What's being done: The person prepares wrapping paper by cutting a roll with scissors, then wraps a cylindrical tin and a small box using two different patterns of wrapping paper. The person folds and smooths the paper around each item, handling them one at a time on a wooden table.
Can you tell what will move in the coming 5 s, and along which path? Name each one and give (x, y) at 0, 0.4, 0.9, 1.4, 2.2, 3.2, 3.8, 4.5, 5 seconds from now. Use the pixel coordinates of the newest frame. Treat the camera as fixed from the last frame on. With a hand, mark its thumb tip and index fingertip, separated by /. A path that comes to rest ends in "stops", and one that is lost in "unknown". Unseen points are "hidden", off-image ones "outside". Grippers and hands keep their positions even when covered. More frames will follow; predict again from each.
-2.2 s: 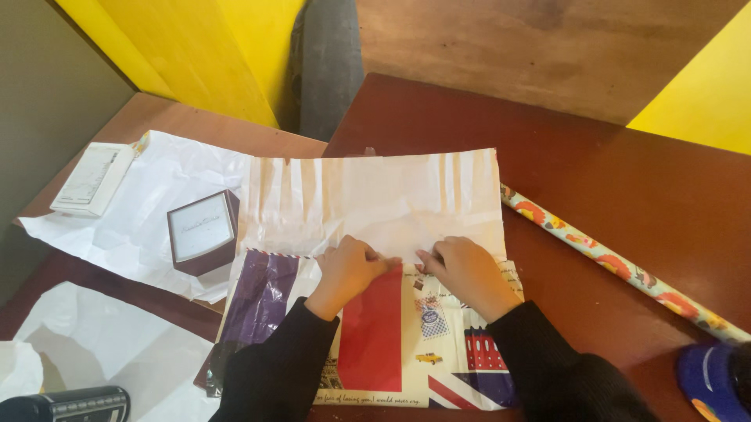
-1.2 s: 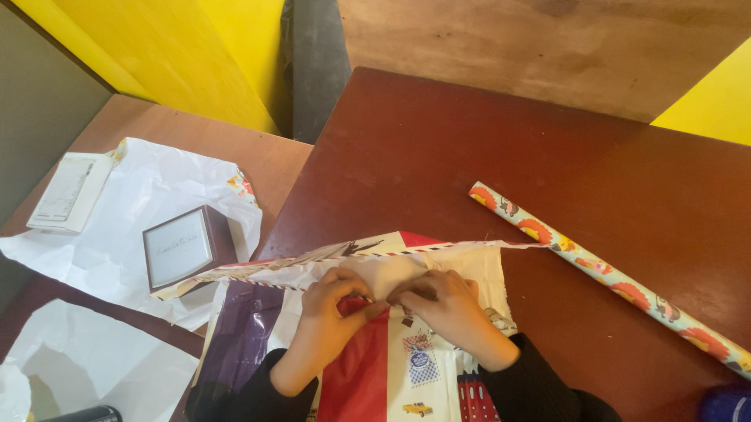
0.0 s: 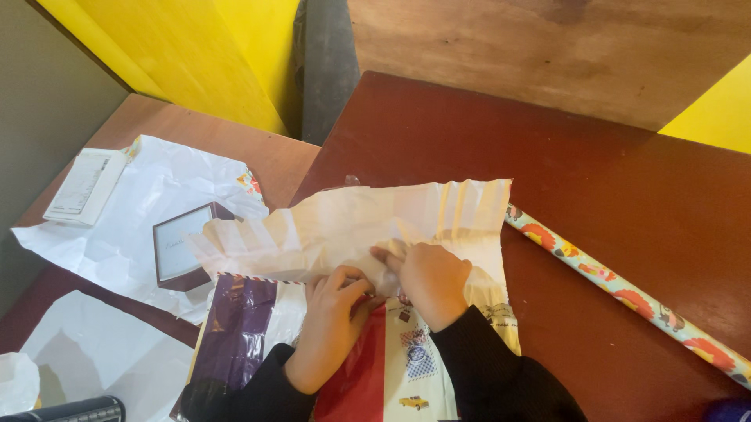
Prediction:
flag and landmark patterned wrapping paper: (356, 302) (354, 303) (357, 304) (356, 301) (352, 294) (349, 293) (351, 289) (354, 286) (346, 285)
left hand: (370, 303)/(370, 293) (370, 303)/(372, 293) (371, 305)/(373, 295) (371, 311)/(376, 298) (352, 278)/(349, 249) (311, 283)/(288, 274) (274, 288)/(251, 282) (348, 337)/(339, 281) (296, 268)/(274, 200)
right hand: (407, 273)/(373, 247) (375, 256)/(403, 283) (372, 248)/(400, 267) (372, 249)/(402, 283) (375, 284)/(382, 277) (364, 273)/(395, 276) (428, 236)/(451, 255) (355, 307)/(356, 262) (350, 319)/(343, 267)

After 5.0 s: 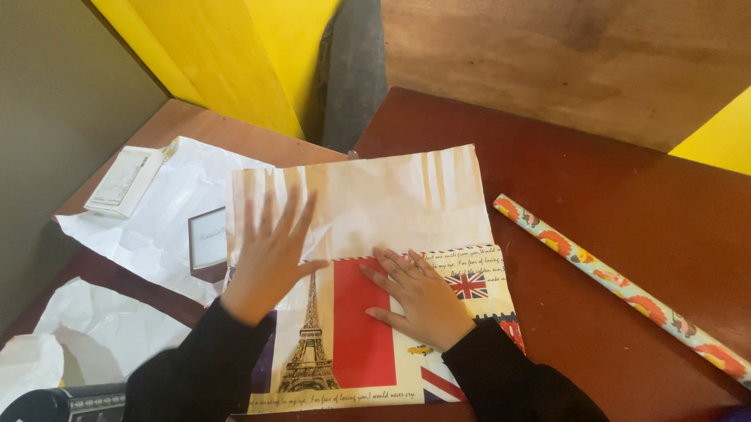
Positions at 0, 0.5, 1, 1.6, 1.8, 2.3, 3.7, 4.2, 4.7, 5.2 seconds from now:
flag and landmark patterned wrapping paper: (366, 281) (375, 300) (367, 320) (375, 328) (379, 330) (370, 335) (390, 339) (386, 338) (395, 335) (397, 333)
left hand: (318, 265)/(305, 200) (298, 244)/(298, 231) (303, 359)/(329, 327) (324, 350)/(331, 331) (332, 357)/(339, 310) (334, 372)/(348, 328) (325, 347)/(314, 287) (303, 341)/(292, 280) (303, 329)/(291, 276) (341, 314)/(342, 266)
right hand: (369, 313)/(364, 265) (373, 298)/(366, 259) (399, 286)/(404, 276) (491, 254)/(466, 262) (542, 245)/(510, 253) (496, 275)/(534, 240) (484, 282)/(522, 256) (376, 289)/(404, 248) (404, 278)/(462, 249) (415, 275)/(467, 247)

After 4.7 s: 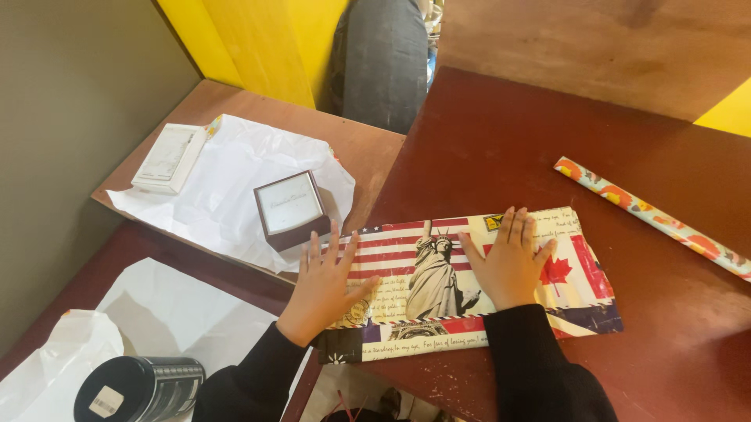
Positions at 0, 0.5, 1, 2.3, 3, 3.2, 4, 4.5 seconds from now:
left hand: (378, 281)/(361, 234) (415, 265)/(412, 223) (333, 243)/(354, 256) (455, 270)/(454, 231) (425, 268)/(429, 225) (408, 258)/(402, 210) stops
right hand: (465, 235)/(517, 207) (476, 231)/(522, 205) (508, 229)/(541, 206) (523, 236)/(553, 210) (452, 318)/(476, 250) (479, 280)/(511, 240) (523, 259)/(563, 229) (585, 258)/(599, 252)

